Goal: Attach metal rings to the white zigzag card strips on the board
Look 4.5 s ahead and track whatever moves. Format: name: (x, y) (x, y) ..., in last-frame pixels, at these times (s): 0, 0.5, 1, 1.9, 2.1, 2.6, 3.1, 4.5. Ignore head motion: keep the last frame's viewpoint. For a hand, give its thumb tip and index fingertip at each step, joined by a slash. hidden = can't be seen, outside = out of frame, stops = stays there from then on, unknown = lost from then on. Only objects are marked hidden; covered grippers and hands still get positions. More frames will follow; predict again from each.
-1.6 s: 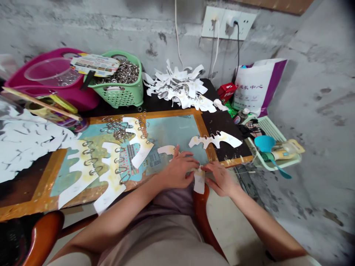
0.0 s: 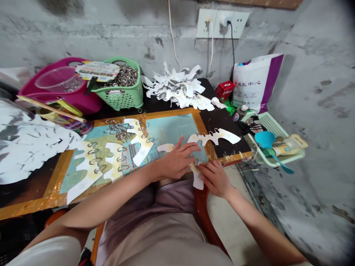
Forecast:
white zigzag card strip: (196, 175) (197, 175) (197, 174) (192, 167) (194, 173) (192, 176) (178, 168) (176, 169)
left hand: (190, 166)/(195, 164) (194, 161)/(197, 166) (192, 163)/(194, 163) (189, 168)/(193, 157) (195, 165)/(195, 162) (193, 166)/(190, 169) (190, 172)/(191, 169) (189, 177)/(186, 176)
right hand: (203, 176)/(196, 167) (203, 175)/(196, 167) (202, 174)/(197, 168) (199, 165)/(202, 170) (198, 168)/(199, 169) (200, 164)/(200, 172) (193, 166)/(193, 174) (186, 167)/(188, 164)

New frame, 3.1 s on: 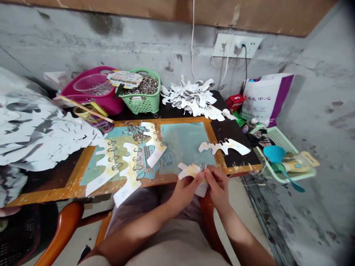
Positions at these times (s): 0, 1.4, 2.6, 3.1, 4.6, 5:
left hand: (205, 177)/(204, 175) (203, 182)/(199, 181) (194, 169)/(192, 175) (197, 166)/(194, 171) (190, 161)/(193, 165) (204, 175)/(201, 173)
right hand: (207, 171)/(206, 180) (201, 172)/(202, 169) (204, 177)/(206, 183) (203, 174)/(205, 181) (201, 174)/(204, 179) (208, 169)/(207, 177)

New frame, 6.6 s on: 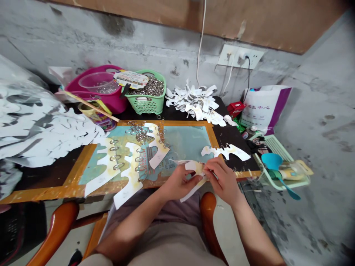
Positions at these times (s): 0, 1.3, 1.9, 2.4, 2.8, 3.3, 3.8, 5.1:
metal ring: hidden (206, 168) (204, 169) (206, 170) (204, 166) (203, 161) hidden hidden
left hand: (203, 178)/(200, 177) (201, 166)/(193, 179) (198, 165)/(197, 173) (207, 177)/(202, 182) (199, 173)/(201, 176) (198, 168)/(196, 167) (196, 166)/(192, 165) (193, 167)/(189, 166)
right hand: (208, 171)/(204, 172) (206, 172)/(207, 178) (213, 176)/(206, 175) (208, 167)/(209, 173) (211, 167)/(210, 175) (206, 165)/(205, 160) (204, 168)/(202, 166) (200, 167)/(199, 164)

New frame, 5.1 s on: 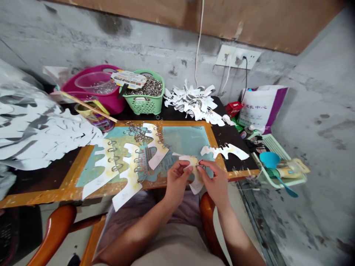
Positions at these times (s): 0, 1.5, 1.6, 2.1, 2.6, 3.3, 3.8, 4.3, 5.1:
white zigzag card strip: (195, 169) (200, 175) (200, 175) (200, 176) stops
left hand: (193, 167)/(189, 166) (199, 170)/(200, 172) (198, 170)/(199, 172) (198, 171)/(200, 172) (198, 173)/(202, 173) (198, 172)/(201, 170) (199, 170)/(200, 170) (194, 174)/(201, 169) (195, 171)/(196, 169)
right hand: (200, 167)/(199, 163) (205, 174)/(201, 170) (207, 172)/(200, 168) (209, 173)/(201, 171) (208, 178)/(204, 169) (205, 180)/(203, 170) (204, 182)/(199, 174) (204, 182)/(199, 173) (203, 175)/(197, 166)

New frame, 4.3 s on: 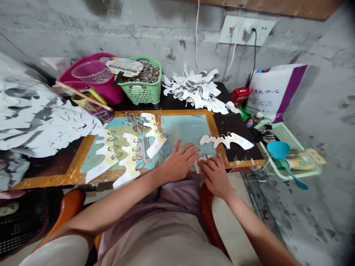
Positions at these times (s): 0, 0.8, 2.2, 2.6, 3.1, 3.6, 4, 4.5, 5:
white zigzag card strip: (197, 166) (196, 167) (202, 163) (196, 167) (196, 172) (196, 160) (192, 167) (185, 160) (182, 160)
metal ring: hidden hidden hidden hidden (201, 161) (204, 155) (200, 163) (192, 154) (185, 146)
left hand: (191, 163)/(199, 159) (192, 160)/(194, 159) (191, 173)/(196, 168) (189, 168)/(194, 162) (195, 165)/(196, 166) (161, 139)/(171, 141) (189, 158)/(181, 170) (179, 156)/(182, 154) (182, 153)/(180, 153)
right hand: (202, 171)/(196, 163) (201, 164)/(195, 156) (214, 148)/(213, 142) (199, 164)/(202, 163) (198, 168)/(202, 170) (203, 162)/(202, 163) (199, 165)/(193, 163) (187, 160)/(188, 161) (186, 148)/(189, 146)

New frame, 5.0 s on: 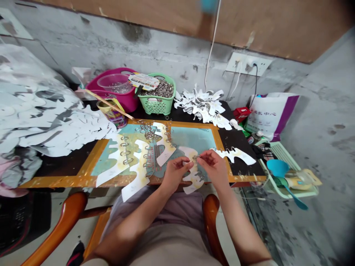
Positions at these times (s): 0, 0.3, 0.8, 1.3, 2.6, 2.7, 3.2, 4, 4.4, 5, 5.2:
white zigzag card strip: (194, 170) (192, 171) (191, 171) (192, 171) (197, 176) (197, 176) (197, 177) (199, 175) (213, 173) stops
metal ring: (197, 157) (199, 157) (199, 162) (194, 163) hidden hidden hidden hidden hidden hidden hidden
left hand: (195, 163)/(191, 162) (194, 162)/(191, 162) (192, 160)/(189, 161) (192, 161)/(189, 161) (194, 172)/(197, 171) (193, 172)/(197, 174) (195, 173)/(197, 175) (194, 170)/(196, 169) (197, 172)/(198, 173) (196, 171)/(195, 173) (198, 173)/(198, 175)
right hand: (198, 158)/(200, 156) (202, 157)/(204, 155) (202, 161)/(204, 160) (196, 165)/(195, 165) (201, 175)/(198, 174) (202, 175)/(198, 171) (201, 176)/(197, 175) (202, 182)/(201, 168) (203, 183)/(199, 172) (201, 184)/(195, 176) (201, 184)/(196, 177)

